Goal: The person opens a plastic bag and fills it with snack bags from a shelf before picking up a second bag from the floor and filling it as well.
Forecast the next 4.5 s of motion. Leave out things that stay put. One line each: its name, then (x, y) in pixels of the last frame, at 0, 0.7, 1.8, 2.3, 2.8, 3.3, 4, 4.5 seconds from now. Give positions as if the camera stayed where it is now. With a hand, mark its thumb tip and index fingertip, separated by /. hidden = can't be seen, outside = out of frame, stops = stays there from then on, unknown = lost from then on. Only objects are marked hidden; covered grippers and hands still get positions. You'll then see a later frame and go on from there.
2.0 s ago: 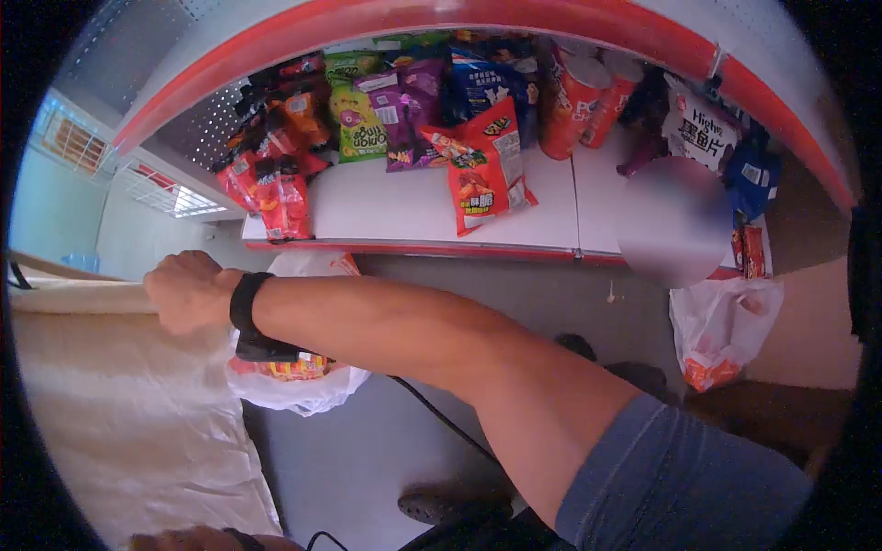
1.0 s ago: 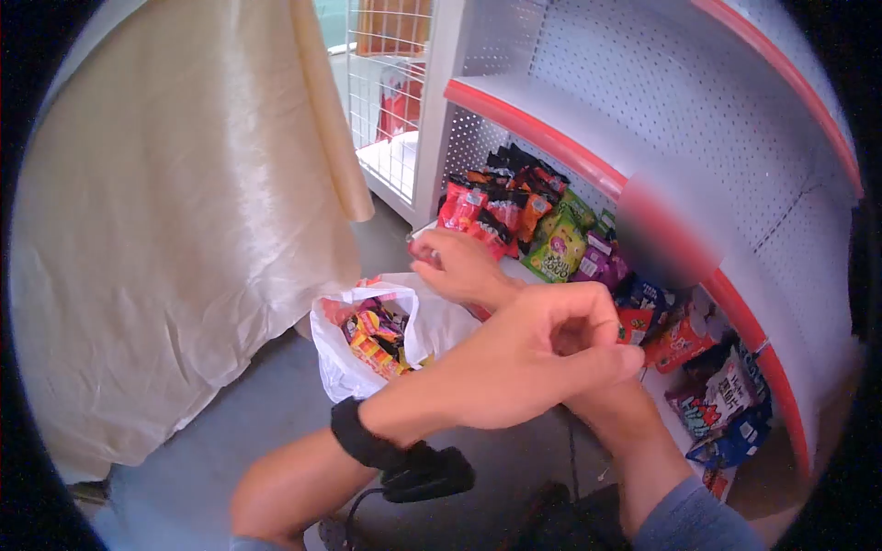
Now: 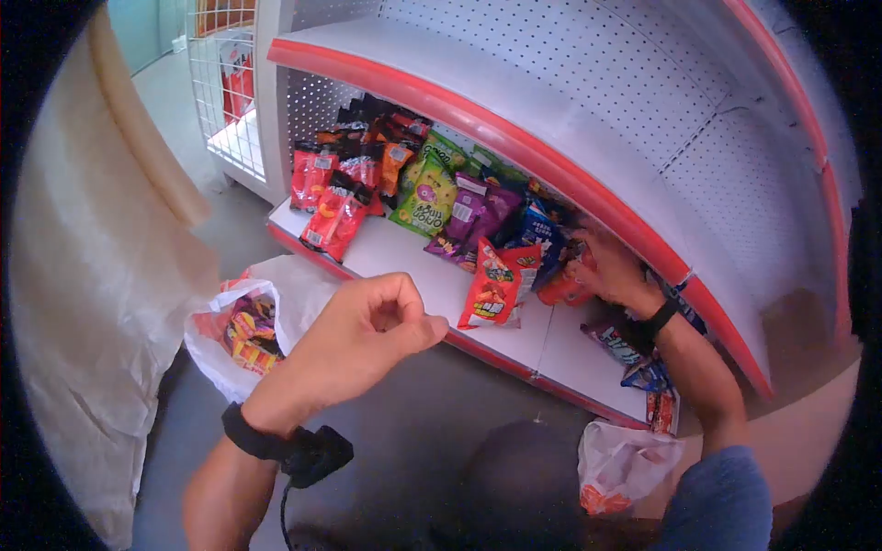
white plastic bag with orange print: (255, 328) (255, 328) (255, 328) (255, 328) (255, 328) (255, 328) (325, 370) (282, 336)
red snack bag: (498, 285) (498, 285) (502, 301) (260, 368) (199, 347) (245, 360) (194, 386) (194, 386)
bunch of blue and yellow snack bags: (542, 231) (535, 238) (515, 248) (522, 256) (535, 258) (527, 301) (252, 303) (302, 349)
left hand: (443, 320)/(411, 333) (467, 334)/(446, 291) (499, 328)/(465, 287) (274, 372)/(260, 350) (197, 359)/(187, 323) (241, 348)/(240, 350) (248, 389)/(228, 388) (220, 424)/(222, 420)
right hand: (574, 263)/(579, 231) (531, 242)/(531, 180) (525, 241)/(526, 193) (538, 232)/(544, 201) (561, 234)/(574, 209) (560, 269)/(568, 229) (290, 318)/(275, 299) (333, 372)/(315, 353)

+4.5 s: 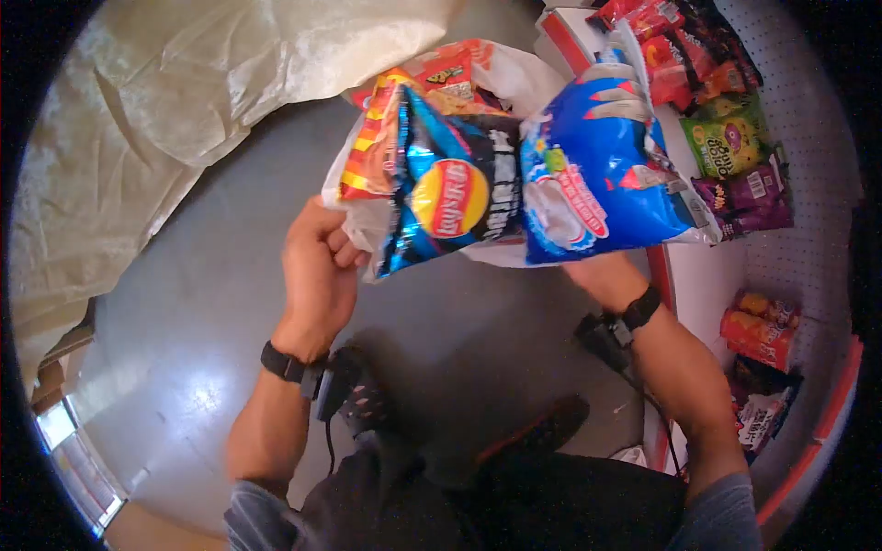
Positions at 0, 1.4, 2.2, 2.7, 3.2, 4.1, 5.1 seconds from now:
white plastic bag with orange print: (489, 138) (356, 214) (280, 234) (379, 202) (418, 197) (485, 181) (484, 190)
red snack bag: (441, 69) (441, 69) (441, 69) (441, 69) (441, 69) (441, 69) (436, 168)
bunch of blue and yellow snack bags: (524, 172) (473, 112) (487, 145) (406, 218) (406, 218) (501, 214) (492, 243)
left hand: (336, 203)/(342, 199) (233, 226)/(248, 181) (173, 243)/(181, 195) (208, 209)/(219, 181) (251, 204)/(224, 165) (507, 149)/(499, 109) (439, 163)/(420, 115)
right hand: (548, 231)/(543, 191) (544, 84)/(535, 76) (579, 122)/(578, 104) (519, 217)/(507, 180) (558, 191)/(549, 162) (698, 32)/(676, 33) (708, 63)/(682, 58)

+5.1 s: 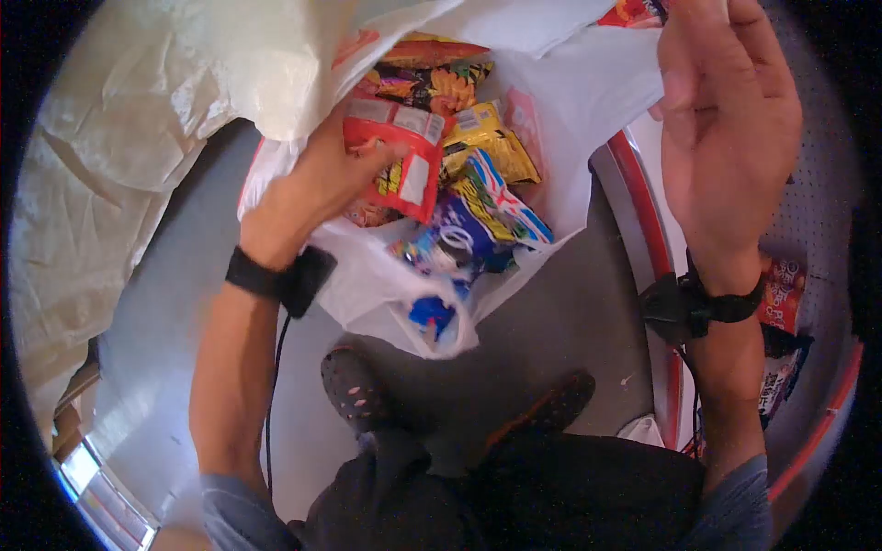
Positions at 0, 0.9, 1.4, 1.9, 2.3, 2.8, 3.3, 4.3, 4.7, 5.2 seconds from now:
white plastic bag with orange print: (448, 172) (455, 193) (459, 199) (440, 172) (425, 202) (380, 219) (433, 208) (444, 187) (427, 178) (427, 178)
red snack bag: (395, 154) (413, 171) (413, 171) (413, 171) (413, 171) (413, 171) (486, 163) (502, 203) hidden hidden
bunch of blue and yellow snack bags: (469, 227) (440, 231) (454, 245) (376, 258) (362, 245) (317, 234) (378, 219) stops
left hand: (399, 148)/(374, 100) (397, 265)/(402, 200) (390, 290)/(415, 244) (361, 320)/(326, 274) (300, 323)/(295, 292) (195, 304)/(177, 257) (407, 313)/(418, 245) (340, 148)/(327, 104) (416, 303)/(414, 240) (432, 321)/(441, 274)
right hand: outside outside outside (414, 348)/(386, 333) (421, 260)/(394, 210) (339, 251)/(351, 204) (474, 112)/(486, 84) (497, 150)/(494, 119) (539, 136)/(554, 95) (756, 105)/(788, 107)

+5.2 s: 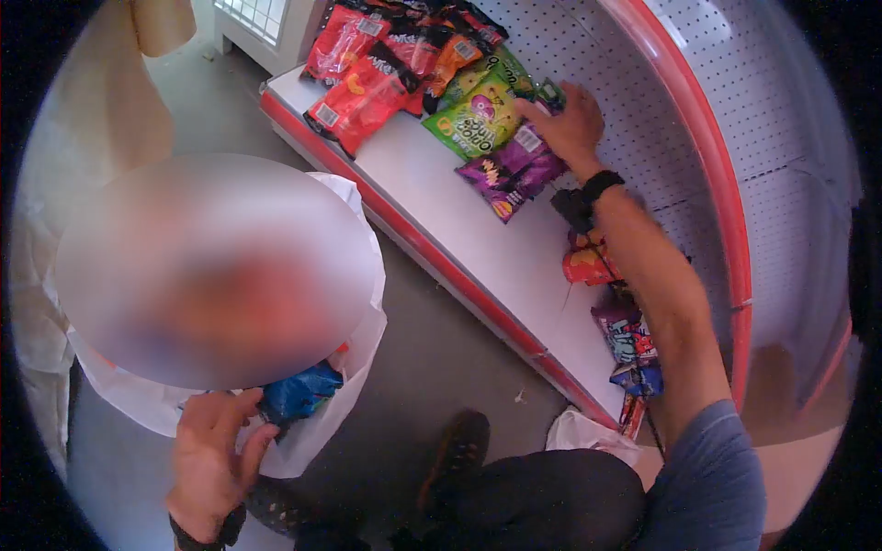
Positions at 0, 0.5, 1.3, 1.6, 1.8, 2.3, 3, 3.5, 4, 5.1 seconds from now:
white plastic bag with orange print: (248, 351) (248, 351) (248, 351) (248, 351) (248, 351) (248, 351) (147, 374) (116, 399) (121, 411) (133, 392)
bunch of green and purple snack bags: (499, 141) (505, 152) (507, 150) (530, 159) (568, 175) (580, 272) (265, 309) (261, 360) (251, 335) (206, 370)
left hand: (266, 434)/(252, 398) (290, 433)/(283, 404) (288, 439)/(280, 410) (283, 441)/(272, 411) (276, 437)/(264, 409) (257, 424)/(229, 377) (209, 473)/(194, 466) (128, 466)/(100, 457) (88, 481)/(86, 436) (83, 466)/(81, 420)
right hand: (519, 103)/(561, 82) (519, 134)/(549, 97) (532, 125)/(533, 108) (561, 144)/(563, 129) (562, 162)/(558, 153) (498, 322)/(478, 293) (258, 262)/(262, 265) (273, 309)/(274, 286) (251, 260)/(263, 248) (269, 408)/(212, 325)

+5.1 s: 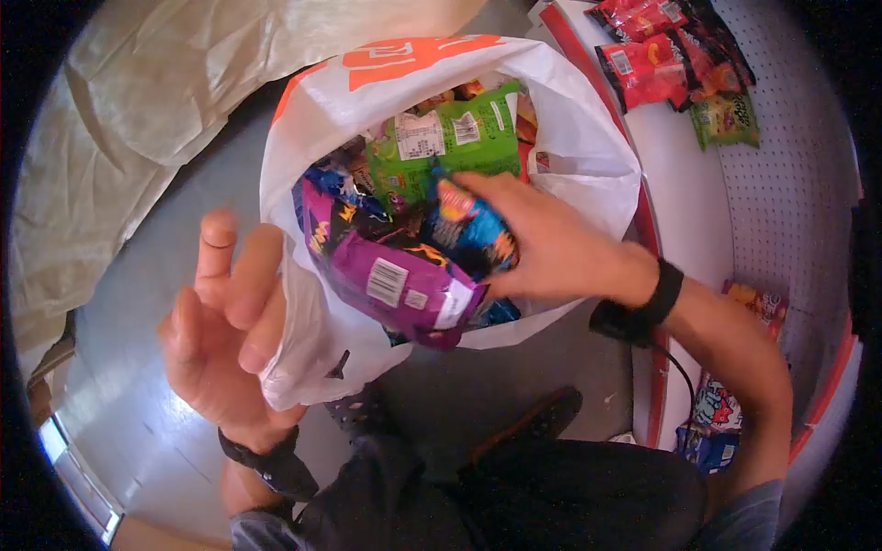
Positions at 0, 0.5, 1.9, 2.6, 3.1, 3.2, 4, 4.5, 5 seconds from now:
white plastic bag with orange print: (434, 207) (427, 211) (444, 213) (456, 196) (507, 196) (501, 197) (487, 198) (471, 212) (469, 213)
bunch of green and purple snack bags: (420, 227) (427, 246) (404, 219) (489, 192) stops
green onion rings bag: (724, 120) (724, 120) (724, 120) (724, 120) (724, 120) (724, 120) (726, 122) (760, 233) (422, 291)
left hand: (171, 286)/(217, 211) (161, 283)/(216, 200) (161, 275)/(208, 196) (172, 264)/(199, 197) (189, 260)/(214, 197) (192, 263)/(217, 201) (233, 269)/(259, 206) (327, 317)/(307, 229) (304, 363)/(295, 240)
right hand: (478, 300)/(464, 185) (540, 278)/(551, 200) (466, 298)/(419, 230) (598, 185)/(607, 155) (708, 124)/(712, 103) (706, 132)/(705, 111) (720, 120)/(717, 113) (754, 258)/(770, 250) (477, 311)/(465, 287)

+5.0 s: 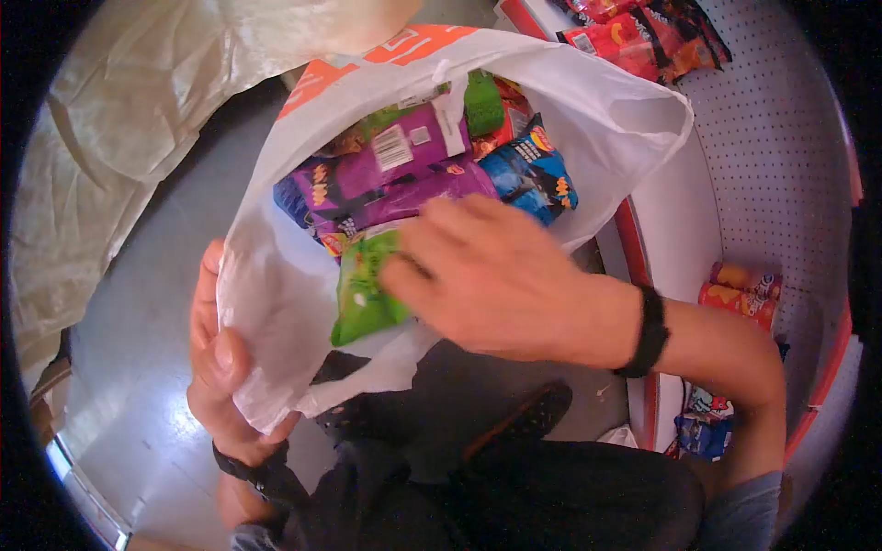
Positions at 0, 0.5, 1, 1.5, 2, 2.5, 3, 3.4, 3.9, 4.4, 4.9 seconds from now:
white plastic bag with orange print: (420, 200) (434, 174) (395, 190) (394, 194) (412, 190) (452, 167) (421, 169) (441, 172) (431, 168) (447, 161) (447, 161)
green onion rings bag: (375, 282) (311, 259) (368, 230) stops
left hand: (231, 348)/(245, 238) (191, 333)/(236, 243) (121, 283)/(138, 222) (104, 267)/(108, 199) (114, 256)/(95, 217) (267, 168)/(295, 109) (244, 177)/(242, 93) (205, 136)/(195, 68) (389, 224)/(446, 167) (455, 152)/(482, 79) (465, 174)/(495, 95)
right hand: (436, 301)/(421, 276) (341, 245)/(334, 225) (371, 138)/(392, 128) (520, 215)/(507, 154) (513, 134)/(515, 78) (546, 75)/(573, 11) (570, 58)/(569, 84) (685, 46)/(637, 44) (635, 66)/(645, 60) (606, 44)/(609, 41) (681, 50)/(688, 87)

